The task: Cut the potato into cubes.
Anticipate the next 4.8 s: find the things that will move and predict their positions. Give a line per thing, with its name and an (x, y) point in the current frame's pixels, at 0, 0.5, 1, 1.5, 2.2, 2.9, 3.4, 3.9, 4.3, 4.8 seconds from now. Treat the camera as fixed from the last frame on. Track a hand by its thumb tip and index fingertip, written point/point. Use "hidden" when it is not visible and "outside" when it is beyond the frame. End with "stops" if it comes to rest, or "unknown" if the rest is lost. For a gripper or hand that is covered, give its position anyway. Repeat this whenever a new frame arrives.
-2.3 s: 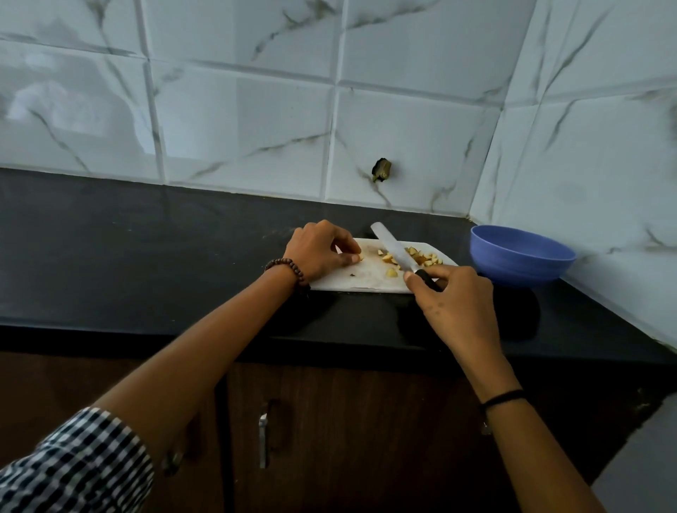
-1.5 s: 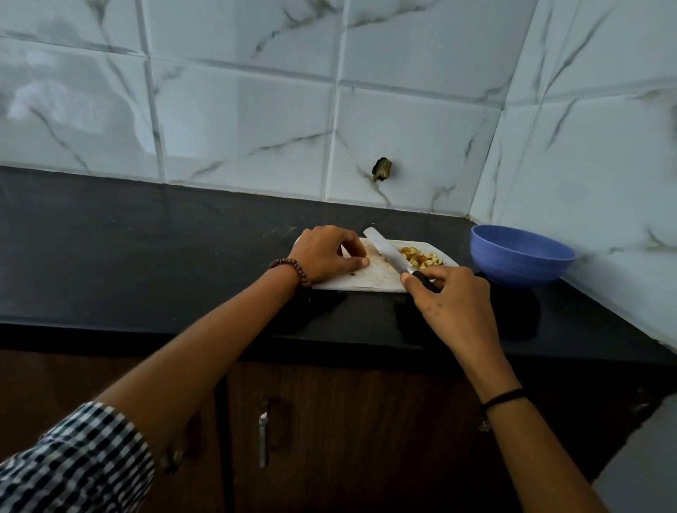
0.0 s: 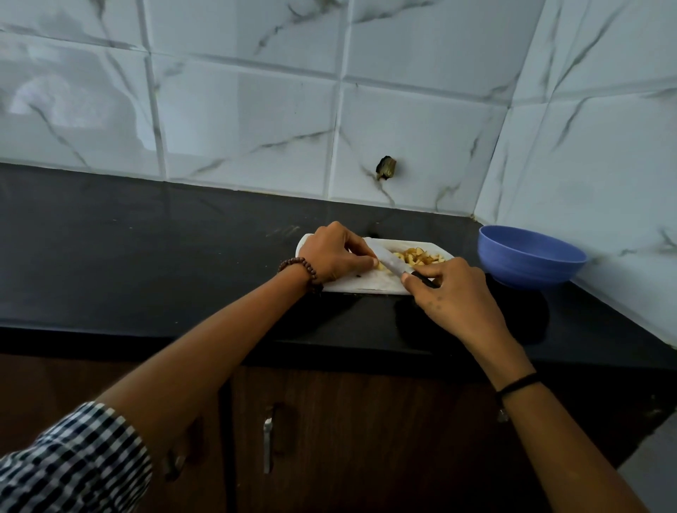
black-handled kitchen knife: (398, 265) (405, 277) (425, 276) (409, 262) (397, 244) (393, 240) (394, 248) (387, 260) (392, 263) (381, 257)
small potato chunk: hidden hidden hidden hidden (332, 239) (330, 233) (360, 256) (363, 257) (368, 257) (369, 256)
left hand: (373, 260)/(375, 261) (375, 260)/(372, 262) (376, 258)/(373, 259) (355, 240)/(361, 239) (320, 239)/(317, 230) (334, 234)/(333, 226) (357, 259)/(361, 247) (364, 254)/(362, 253) stops
right hand: (403, 270)/(411, 261) (408, 284)/(418, 275) (437, 280)/(437, 264) (415, 272)/(418, 258) (404, 254)/(412, 259) (398, 251)/(404, 249) (400, 258)/(406, 253) (395, 272)/(400, 250) (397, 271)/(401, 253) (384, 270)/(388, 268)

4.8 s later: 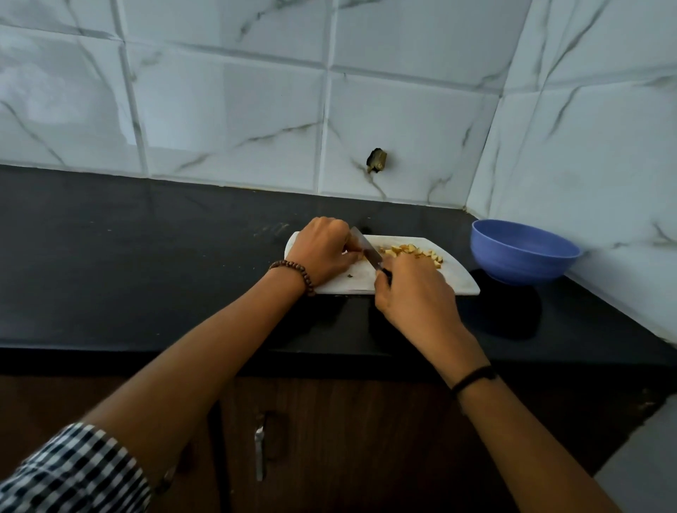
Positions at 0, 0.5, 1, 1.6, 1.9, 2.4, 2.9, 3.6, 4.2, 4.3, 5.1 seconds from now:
black-handled kitchen knife: (373, 257) (395, 279) (408, 265) (391, 268) (393, 271) (380, 264) (408, 280) (404, 266) (391, 258) stops
brown-skinned potato chunk: hidden hidden hidden hidden hidden hidden hidden (325, 236) (328, 237) (328, 237) (364, 260)
left hand: (358, 249)/(355, 248) (361, 251)/(359, 245) (357, 251)/(352, 250) (354, 253)/(356, 251) (364, 250)/(362, 249) (362, 249)/(361, 248) (354, 249)/(359, 244) (312, 223)/(313, 214) (325, 233)/(322, 220) (330, 235)/(322, 224) (368, 265)/(363, 255)
right hand: (377, 271)/(381, 268) (399, 290)/(402, 282) (413, 272)/(411, 251) (392, 274)/(395, 255) (394, 280)/(399, 270) (382, 278)/(387, 276) (416, 287)/(414, 268) (409, 272)/(416, 266) (396, 266)/(401, 261) (396, 266)/(400, 261) (403, 264)/(406, 254)

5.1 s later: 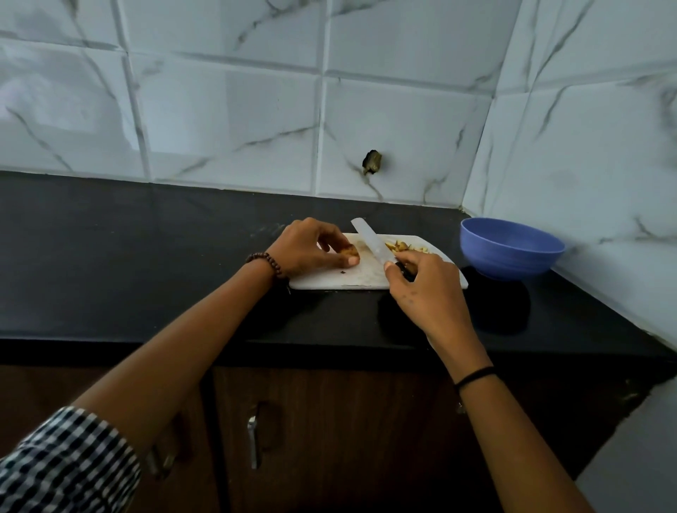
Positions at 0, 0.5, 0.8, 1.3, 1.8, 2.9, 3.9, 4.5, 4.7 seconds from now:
black-handled kitchen knife: (383, 252) (374, 254) (372, 246) (366, 255) (361, 254) (364, 274) (381, 242) (381, 248) (379, 250)
left hand: (357, 260)/(353, 252) (354, 261)/(348, 252) (357, 259)/(344, 254) (355, 259)/(345, 252) (354, 258)/(344, 250) (354, 259)/(346, 247) (312, 234)/(307, 224) (351, 248)/(364, 236) (351, 255)/(352, 248)
right hand: (389, 259)/(394, 249) (378, 260)/(385, 247) (383, 256)/(388, 243) (374, 267)/(378, 252) (364, 264)/(368, 245) (367, 289)/(371, 283) (387, 253)/(386, 249) (388, 255)/(391, 239) (388, 257)/(386, 243)

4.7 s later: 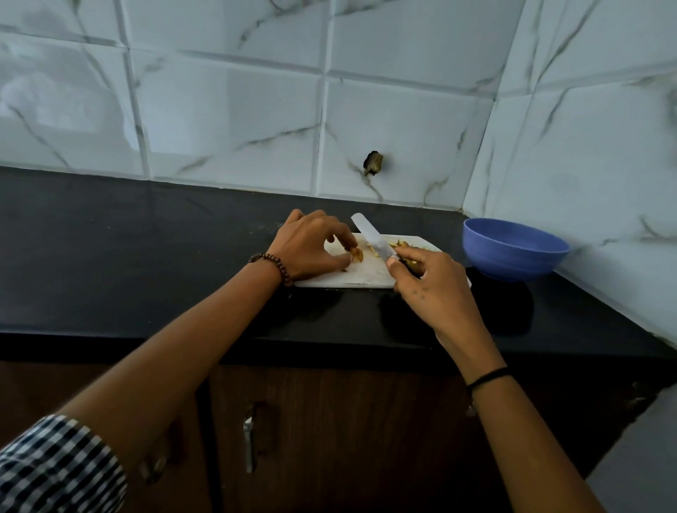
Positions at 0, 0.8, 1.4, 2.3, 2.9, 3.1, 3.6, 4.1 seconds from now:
black-handled kitchen knife: (383, 248) (384, 252) (369, 256) (360, 258) (392, 279) (399, 263) (380, 254) (380, 254)
left hand: (355, 253)/(355, 245) (360, 254)/(355, 248) (351, 253)/(343, 251) (349, 250)/(338, 250) (348, 250)/(355, 245) (357, 250)/(352, 248) (352, 249)/(340, 250) (360, 245)/(358, 240)
right hand: (392, 254)/(391, 240) (390, 258)/(392, 246) (376, 259)/(375, 246) (365, 261)/(373, 271) (403, 281)/(396, 271) (410, 266)/(406, 252) (387, 258)/(385, 254) (388, 255)/(389, 245)

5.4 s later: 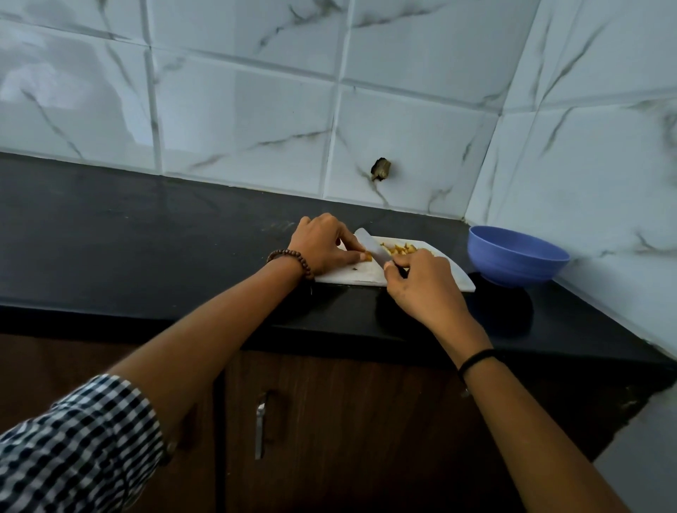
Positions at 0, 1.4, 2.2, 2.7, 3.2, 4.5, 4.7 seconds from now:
black-handled kitchen knife: (381, 255) (392, 273) (379, 268) (400, 252) (371, 262) (372, 269) (397, 271)
left hand: (368, 251)/(361, 250) (364, 249)/(354, 250) (360, 247)/(351, 249) (357, 249)/(354, 249) (354, 246)/(351, 246) (341, 213)/(343, 232) (335, 213)/(327, 230)
right hand: (389, 258)/(387, 265) (398, 274)/(400, 274) (382, 269)/(386, 274) (408, 254)/(405, 251) (377, 268)/(384, 273) (379, 268)/(378, 266) (404, 272)/(405, 269)

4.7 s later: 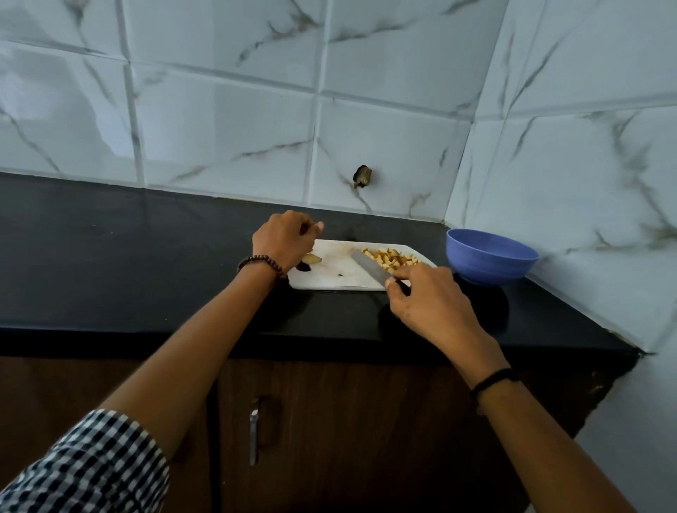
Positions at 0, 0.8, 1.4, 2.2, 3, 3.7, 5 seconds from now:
black-handled kitchen knife: (381, 274) (380, 252) (378, 258) (361, 262) (351, 261) (382, 261) (363, 264)
potato wedge with skin: (311, 259) (331, 258) (346, 258) (344, 261) (341, 259) (349, 260) (355, 262)
left hand: (320, 221)/(313, 237) (329, 241)/(318, 252) (347, 257)/(345, 248) (343, 258)/(340, 257) (342, 255)/(339, 253) (327, 246)/(333, 239) (352, 257)/(351, 256)
right hand: (387, 275)/(388, 271) (387, 257)/(390, 250) (386, 261)/(389, 252) (363, 266)/(368, 266) (354, 269)/(362, 265) (388, 263)/(389, 257) (366, 278)/(376, 274)

